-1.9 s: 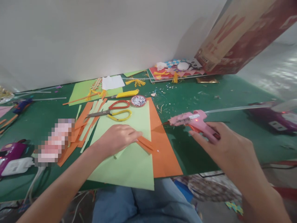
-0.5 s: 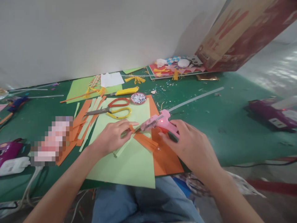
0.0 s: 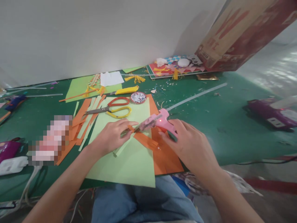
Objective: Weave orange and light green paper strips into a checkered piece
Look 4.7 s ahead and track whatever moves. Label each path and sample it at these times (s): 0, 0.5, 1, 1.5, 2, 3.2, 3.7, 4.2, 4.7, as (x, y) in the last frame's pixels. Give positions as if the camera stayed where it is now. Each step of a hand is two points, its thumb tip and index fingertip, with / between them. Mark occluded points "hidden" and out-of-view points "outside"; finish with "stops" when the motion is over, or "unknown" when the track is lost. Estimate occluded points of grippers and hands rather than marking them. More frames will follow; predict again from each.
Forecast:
pink hot glue gun: (159, 120) (160, 119) (160, 119) (168, 118) (187, 116) (193, 107) stops
woven orange and green paper strips: (132, 131) (133, 131) (134, 132) (135, 132) (136, 133) (128, 127) (124, 125) (124, 124) (119, 118)
yellow utility knife: (125, 90) (125, 90) (125, 90) (125, 90) (125, 90) (125, 90) (118, 93) (130, 67) (140, 112)
left hand: (131, 130)/(137, 124) (131, 130)/(137, 124) (132, 128)/(137, 122) (133, 129)/(138, 121) (135, 130)/(140, 120) (129, 129)/(130, 116) (125, 126)/(126, 117) (125, 125)/(126, 115) (121, 118)/(121, 111)
right hand: (164, 130)/(167, 131) (164, 130)/(168, 131) (162, 131)/(168, 128) (169, 129)/(175, 123) (184, 123)/(193, 124) (177, 97)/(182, 95) (124, 93)/(123, 91) (136, 71)/(136, 77) (142, 110)/(151, 119)

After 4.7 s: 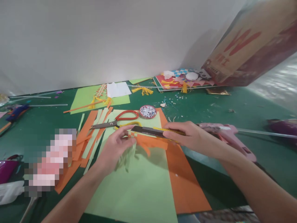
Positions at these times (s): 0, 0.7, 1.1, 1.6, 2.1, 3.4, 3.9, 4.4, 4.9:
woven orange and green paper strips: (134, 136) (129, 132) (130, 132) (132, 134) (128, 130) (146, 150) (144, 146) (144, 147) (145, 145)
yellow utility knife: (159, 132) (160, 133) (162, 135) (165, 137) (171, 135) (155, 138) (161, 140) stops
left hand: (136, 138)/(135, 128) (132, 135)/(132, 125) (133, 135)/(132, 125) (134, 135)/(133, 127) (131, 134)/(130, 127) (150, 152)/(148, 138) (144, 143)/(141, 134) (146, 150)/(144, 138) (143, 148)/(144, 137)
right hand: (162, 131)/(171, 140) (161, 132)/(174, 142) (163, 134)/(177, 143) (166, 135)/(177, 144) (170, 134)/(186, 142) (161, 126)/(167, 139) (144, 154)/(163, 155) (145, 155)/(166, 154) (148, 153)/(168, 151)

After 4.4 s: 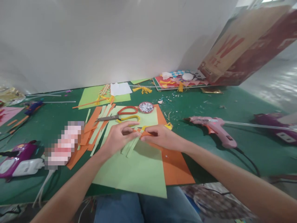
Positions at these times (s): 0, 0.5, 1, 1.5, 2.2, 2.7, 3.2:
left hand: (141, 133)/(140, 125) (139, 131)/(140, 124) (141, 135)/(145, 126) (142, 137)/(146, 125) (143, 140)/(147, 127) (143, 140)/(147, 126) (143, 136)/(146, 126)
right hand: (140, 137)/(157, 136) (142, 135)/(159, 134) (140, 141)/(154, 140) (140, 142)/(152, 144) (143, 136)/(155, 141) (144, 133)/(151, 140) (143, 135)/(157, 139)

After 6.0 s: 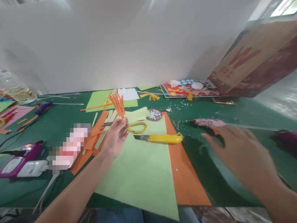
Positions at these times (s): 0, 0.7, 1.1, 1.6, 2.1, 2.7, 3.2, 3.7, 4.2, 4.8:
woven orange and green paper strips: (123, 116) (117, 115) (126, 121) (126, 122) (130, 123) (130, 125) (129, 123) (129, 124) (133, 125) (124, 118)
yellow utility knife: (160, 138) (164, 110) (149, 107) (142, 107) stops
left hand: (128, 118)/(124, 121) (118, 117)/(116, 117) (129, 122)/(126, 124) (131, 121)/(124, 128) (133, 123)/(131, 127) (135, 124)/(133, 129) (133, 122)/(132, 125) (135, 122)/(134, 126) (138, 124)/(137, 127) (130, 117)/(130, 121)
right hand: (195, 137)/(197, 128) (169, 115)/(172, 113) (148, 110)/(149, 110) (130, 128)/(129, 128) (133, 124)/(136, 129) (140, 124)/(142, 130) (148, 111)/(151, 116) (141, 122)/(137, 122) (143, 124)/(142, 130) (136, 124)/(133, 125)

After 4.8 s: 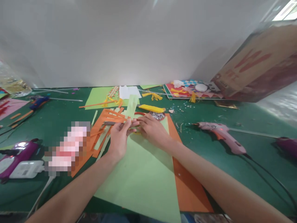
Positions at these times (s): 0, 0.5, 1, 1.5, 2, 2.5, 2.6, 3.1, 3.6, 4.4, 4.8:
woven orange and green paper strips: (128, 119) (132, 121) (132, 122) (108, 111) (126, 118) (122, 117) (125, 119) (127, 119) (129, 120) (131, 122) (134, 124)
scissors with red and yellow handles: (122, 124) (129, 125) (143, 127) (189, 106) (170, 119) (161, 128) (161, 129) (161, 131) (161, 132) (161, 134) (158, 135)
left hand: (134, 118)/(133, 122) (137, 121)/(135, 127) (138, 124)/(136, 131) (114, 110)/(113, 119) (130, 118)/(130, 125) (125, 118)/(127, 129) (127, 120)/(129, 131) (128, 120)/(129, 131) (131, 120)/(133, 129) (134, 123)/(131, 136) (136, 126)/(139, 138)
right hand: (139, 125)/(135, 126) (135, 132)/(134, 135) (148, 130)/(145, 123) (186, 110)/(172, 110) (160, 126)/(161, 121) (157, 134)/(157, 128) (155, 136)/(156, 130) (155, 137)/(155, 131) (155, 138)/(156, 134) (157, 141)/(158, 146) (154, 146)/(161, 149)

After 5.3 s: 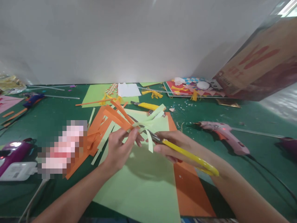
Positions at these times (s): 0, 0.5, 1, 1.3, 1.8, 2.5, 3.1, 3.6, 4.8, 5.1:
woven orange and green paper strips: (134, 126) (133, 126) (133, 127) (133, 128) (135, 129) (141, 132) (125, 119) (134, 121) (152, 139) (137, 123)
scissors with red and yellow handles: (157, 138) (155, 138) (155, 139) (155, 139) (159, 132) (172, 115) (217, 101) (182, 109) (185, 117) (183, 109)
light green paper offcuts: hidden hidden hidden hidden (155, 116) (158, 128) (191, 110) hidden hidden hidden
left hand: (138, 128)/(142, 143) (138, 127)/(140, 137) (139, 130)/(142, 140) (137, 131)/(143, 142) (139, 128)/(143, 145) (151, 133)/(147, 145) (133, 119)/(130, 126) (135, 123)/(133, 134) (154, 139)/(148, 143) (143, 129)/(136, 126)
right hand: (150, 151)/(160, 152) (149, 148)/(153, 152) (149, 147)/(157, 153) (148, 147)/(150, 150) (151, 138)/(153, 141) (159, 130)/(160, 132) (186, 109)/(195, 100) (168, 115)/(171, 112) (167, 132)/(167, 116) (166, 120)/(172, 109)

